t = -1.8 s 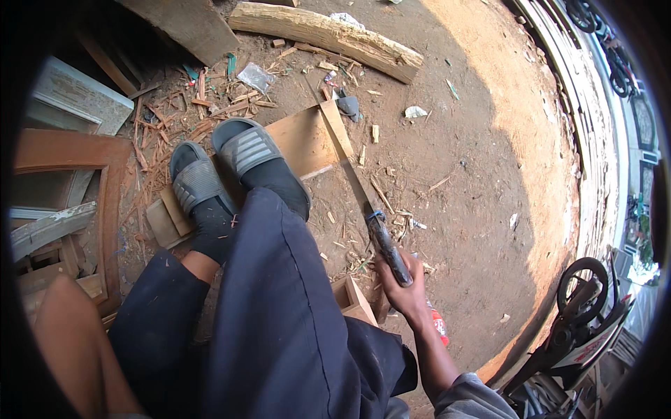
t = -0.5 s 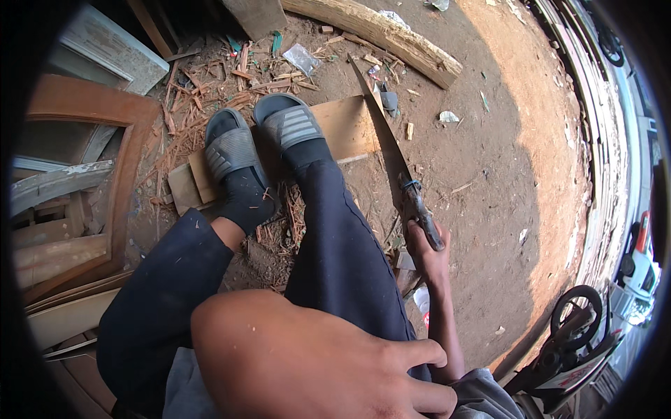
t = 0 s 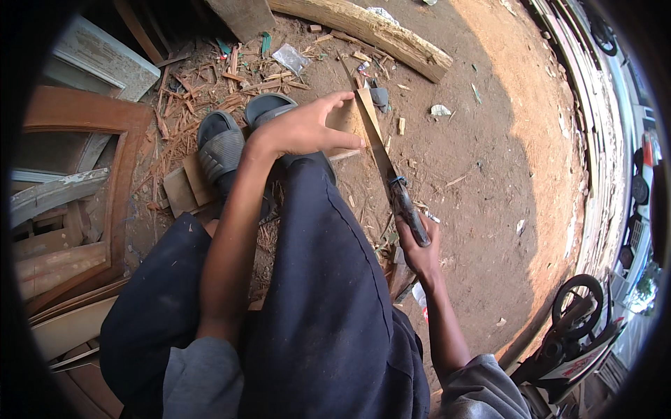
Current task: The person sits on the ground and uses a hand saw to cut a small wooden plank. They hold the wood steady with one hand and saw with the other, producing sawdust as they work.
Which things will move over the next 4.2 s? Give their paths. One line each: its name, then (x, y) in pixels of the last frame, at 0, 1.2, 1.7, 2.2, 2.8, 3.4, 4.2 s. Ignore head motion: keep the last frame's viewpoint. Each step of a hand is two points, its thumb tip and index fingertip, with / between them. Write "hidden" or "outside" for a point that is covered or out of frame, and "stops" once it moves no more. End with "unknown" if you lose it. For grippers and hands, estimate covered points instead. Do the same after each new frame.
hand saw: (386, 166) (384, 191) (393, 207) (386, 197) (389, 185) (379, 181) (383, 184)
light wooden plank being cut: (252, 155) (266, 145) (254, 142) (254, 142) (261, 151) (260, 153) (265, 154)
left hand: (353, 158)/(342, 101) (325, 153)/(327, 91) (323, 151)/(324, 89) (325, 154)/(323, 91) (331, 152)/(326, 93) (334, 154)/(324, 96) (328, 152)/(317, 95)
right hand: (400, 222)/(402, 231) (391, 248)/(392, 253) (404, 269)/(406, 276) (399, 259)/(399, 262) (396, 237)/(398, 242) (389, 234)/(390, 239) (387, 234)/(390, 237)

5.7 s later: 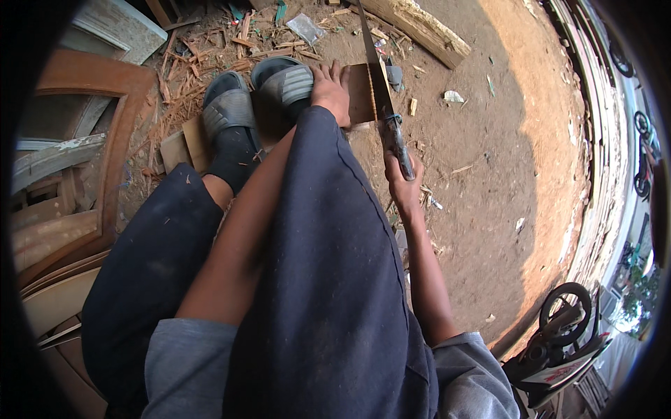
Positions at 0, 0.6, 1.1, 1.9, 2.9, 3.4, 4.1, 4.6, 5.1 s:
hand saw: (384, 103) (382, 130) (392, 143) (378, 119) (388, 169) (384, 87) (393, 156) (387, 102) (400, 169)
right hand: (386, 157)/(386, 166) (386, 191)/(388, 194) (394, 200)/(394, 205) (381, 175)/(382, 181) (391, 223)/(392, 225) (387, 141)/(388, 148) (391, 210)/(390, 214) (384, 156)/(386, 164) (408, 230)/(408, 237)

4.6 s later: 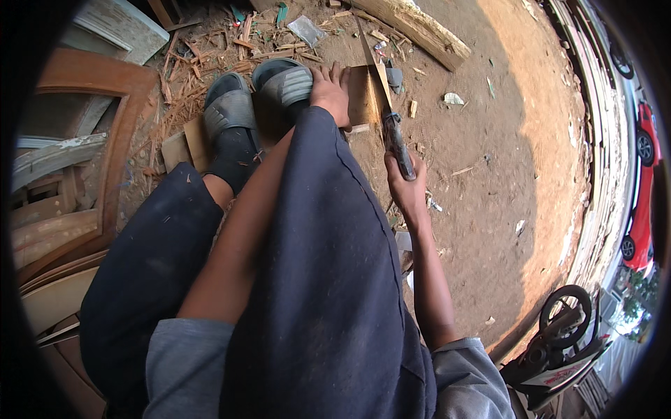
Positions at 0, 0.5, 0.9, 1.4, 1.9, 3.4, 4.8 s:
hand saw: (383, 101) (397, 170) (373, 88) (396, 190) (375, 101) (390, 165) (377, 107)
right hand: (380, 156)/(382, 164) (406, 231)/(406, 238) (385, 141)/(386, 155) (406, 257)/(406, 258) (386, 158)/(389, 172) (398, 225)/(399, 231) (383, 167)/(387, 177)

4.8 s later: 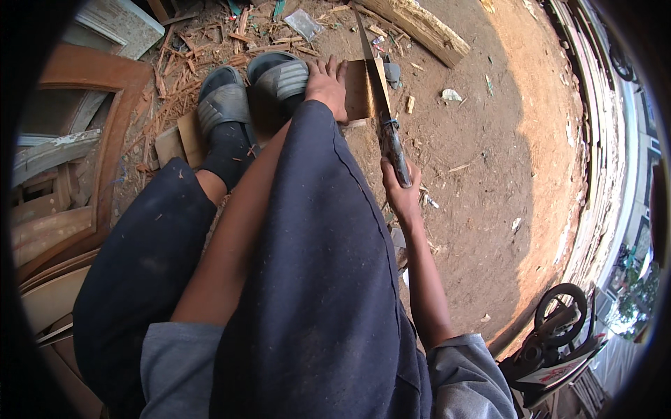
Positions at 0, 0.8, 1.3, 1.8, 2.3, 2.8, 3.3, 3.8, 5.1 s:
hand saw: (382, 105) (376, 81) (393, 197) (380, 84) (396, 209) (385, 123) (386, 141) (391, 157) (452, 170)
light wooden plank being cut: (266, 113) (262, 113) (262, 113) (266, 112) (266, 113) (266, 114) (283, 94) (279, 96) (290, 116)
right hand: (385, 165)/(388, 175) (384, 134)/(385, 145) (399, 256)/(399, 257) (387, 140)/(388, 153) (397, 269)/(397, 269) (388, 179)/(388, 186) (387, 203)/(389, 210) (395, 226)/(396, 235) (442, 233)/(436, 241)

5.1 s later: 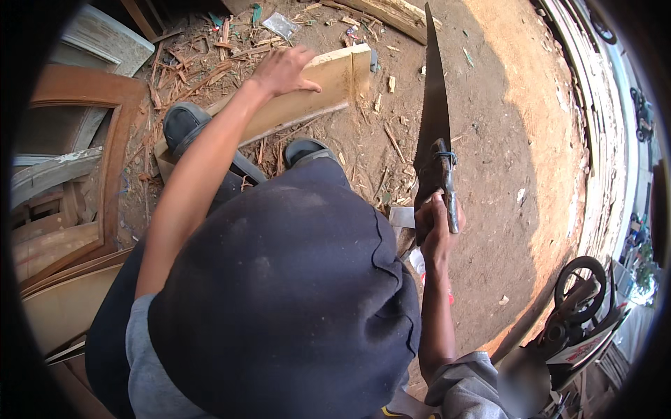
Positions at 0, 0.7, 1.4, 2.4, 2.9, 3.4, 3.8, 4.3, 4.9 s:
hand saw: (435, 131) (383, 115) (373, 84) (375, 106) (375, 113) (375, 121) (375, 118) (374, 114) (381, 140)
light wooden plank being cut: (275, 107) (251, 100) (250, 103) (254, 100) stops
left hand: (315, 87)/(307, 57) (320, 82)/(304, 61) (337, 87)/(320, 69) (327, 78)/(348, 69) (336, 82)/(347, 71) (336, 82)/(344, 65) (337, 84)/(345, 69) (334, 81)/(344, 66) (337, 84)/(325, 63)
right hand: (436, 196)/(431, 206) (392, 181)/(393, 194) (385, 145)/(387, 160) (385, 172)/(388, 187) (384, 181)/(387, 195) (382, 190)/(387, 203) (382, 190)/(386, 203) (380, 184)/(382, 191) (389, 211)/(392, 217)

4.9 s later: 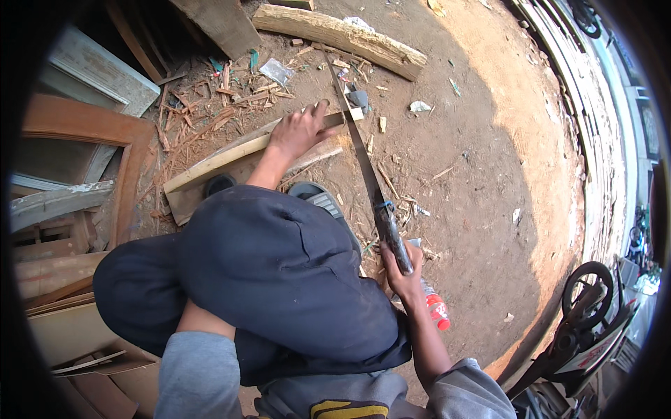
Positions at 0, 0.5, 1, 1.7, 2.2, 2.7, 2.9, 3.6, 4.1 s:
hand saw: (372, 184) (365, 165) (364, 165) (383, 211) (385, 217) (382, 211) (377, 196) (369, 172) (646, 263)
light wooden plank being cut: (257, 146) (256, 144) (257, 142) (257, 144) (258, 145) (257, 143) (255, 143) (255, 144) (213, 163)
left hand: (331, 131)/(320, 111) (332, 134)/(312, 119) (331, 134)/(312, 120) (331, 135)/(314, 119) (333, 136)/(313, 121) (330, 136)/(312, 118) (329, 130)/(309, 112) (327, 133)/(309, 116) (275, 140)/(254, 123)
right hand: (382, 248)/(385, 253) (374, 229)/(375, 235) (371, 231)/(372, 236) (393, 275)/(395, 278) (393, 278)/(395, 280) (392, 275)/(393, 278) (390, 260)/(392, 263) (382, 235)/(385, 244) (581, 389)/(560, 392)

